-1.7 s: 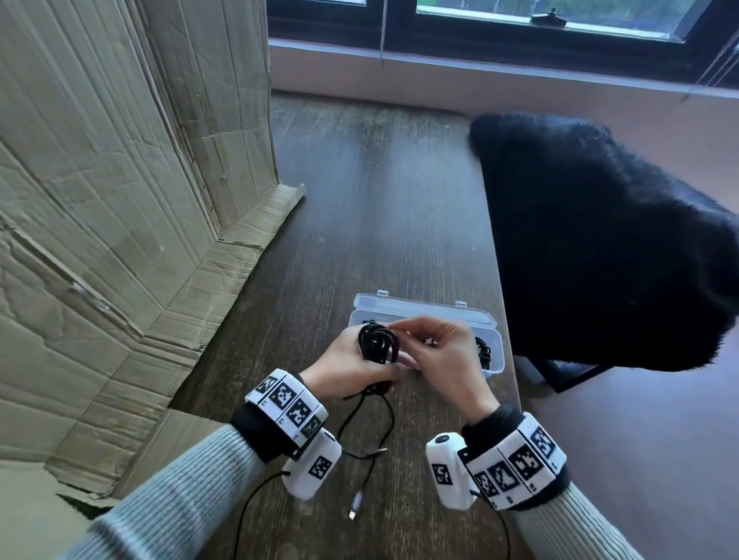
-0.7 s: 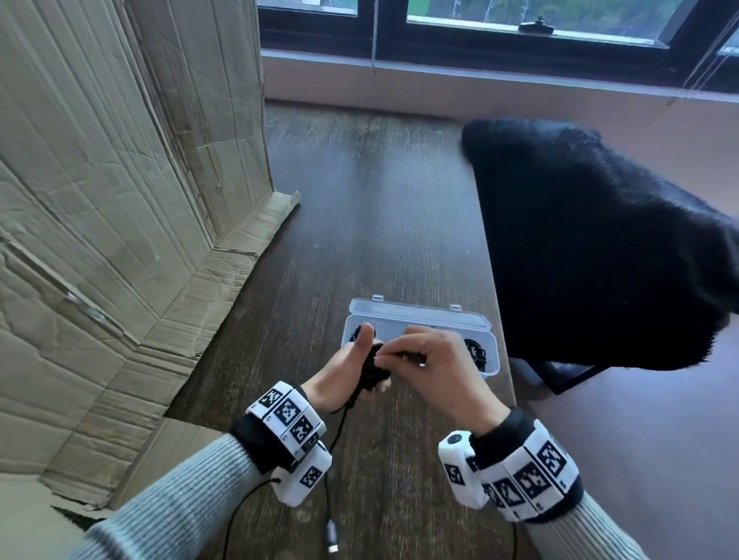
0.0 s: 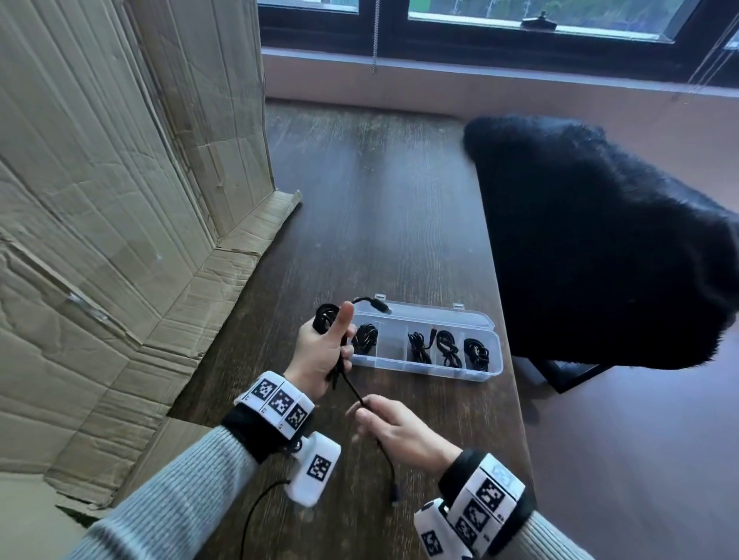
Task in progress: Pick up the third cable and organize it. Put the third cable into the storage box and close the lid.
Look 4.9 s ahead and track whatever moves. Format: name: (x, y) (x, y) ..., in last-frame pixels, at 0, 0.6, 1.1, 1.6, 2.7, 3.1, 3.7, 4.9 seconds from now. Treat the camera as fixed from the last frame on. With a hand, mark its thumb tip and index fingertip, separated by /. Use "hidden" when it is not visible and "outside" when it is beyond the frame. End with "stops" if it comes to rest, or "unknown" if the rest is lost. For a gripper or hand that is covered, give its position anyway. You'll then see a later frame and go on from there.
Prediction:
black USB cable: (331, 341) (379, 385) (367, 359) (369, 398) (402, 386) (400, 353) (411, 362) (395, 326)
left hand: (351, 303)/(348, 319) (411, 400)/(400, 387) (374, 346)/(367, 338) (379, 394)/(367, 379) (392, 382)/(411, 370) (388, 351)/(404, 330) (416, 372)/(414, 339) (384, 357)/(383, 327)
right hand: (357, 409)/(349, 412) (384, 352)/(380, 349) (391, 389)/(375, 392) (400, 413)/(391, 421) (414, 356)/(407, 357) (412, 344)/(398, 338) (424, 343)/(411, 354) (405, 301)/(408, 314)

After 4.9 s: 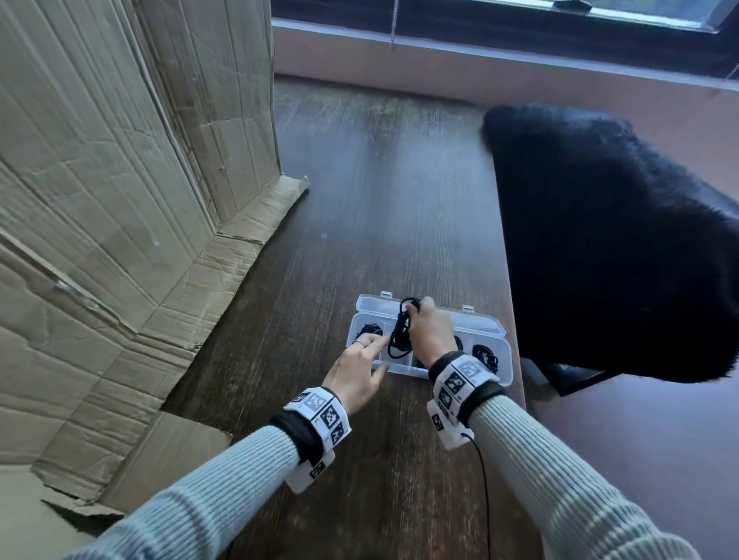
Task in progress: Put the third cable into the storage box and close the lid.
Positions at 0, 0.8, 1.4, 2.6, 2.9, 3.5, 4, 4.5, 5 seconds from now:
black USB cable: (402, 329) (387, 333) (392, 341) (388, 338) (384, 346) (384, 365) (385, 367) (390, 382) (390, 382)
clear plastic storage box with hinged lid: (431, 345) (431, 345) (431, 345) (431, 345) (431, 345) (431, 345) (431, 345) (437, 369) (429, 383)
left hand: (388, 361)/(388, 329) (393, 344)/(396, 311) (401, 353)/(393, 341) (319, 367)/(321, 358) (314, 379)/(314, 367) (325, 388)/(326, 376) (320, 393)/(320, 380) (314, 406)/(317, 395) (321, 382)/(324, 367)
right hand: (413, 303)/(416, 318) (398, 332)/(396, 341) (405, 345)/(412, 347) (402, 337)/(413, 335) (411, 331)/(409, 331) (413, 342)/(408, 343) (411, 336)/(404, 339) (503, 353)/(521, 358) (484, 400)/(477, 398)

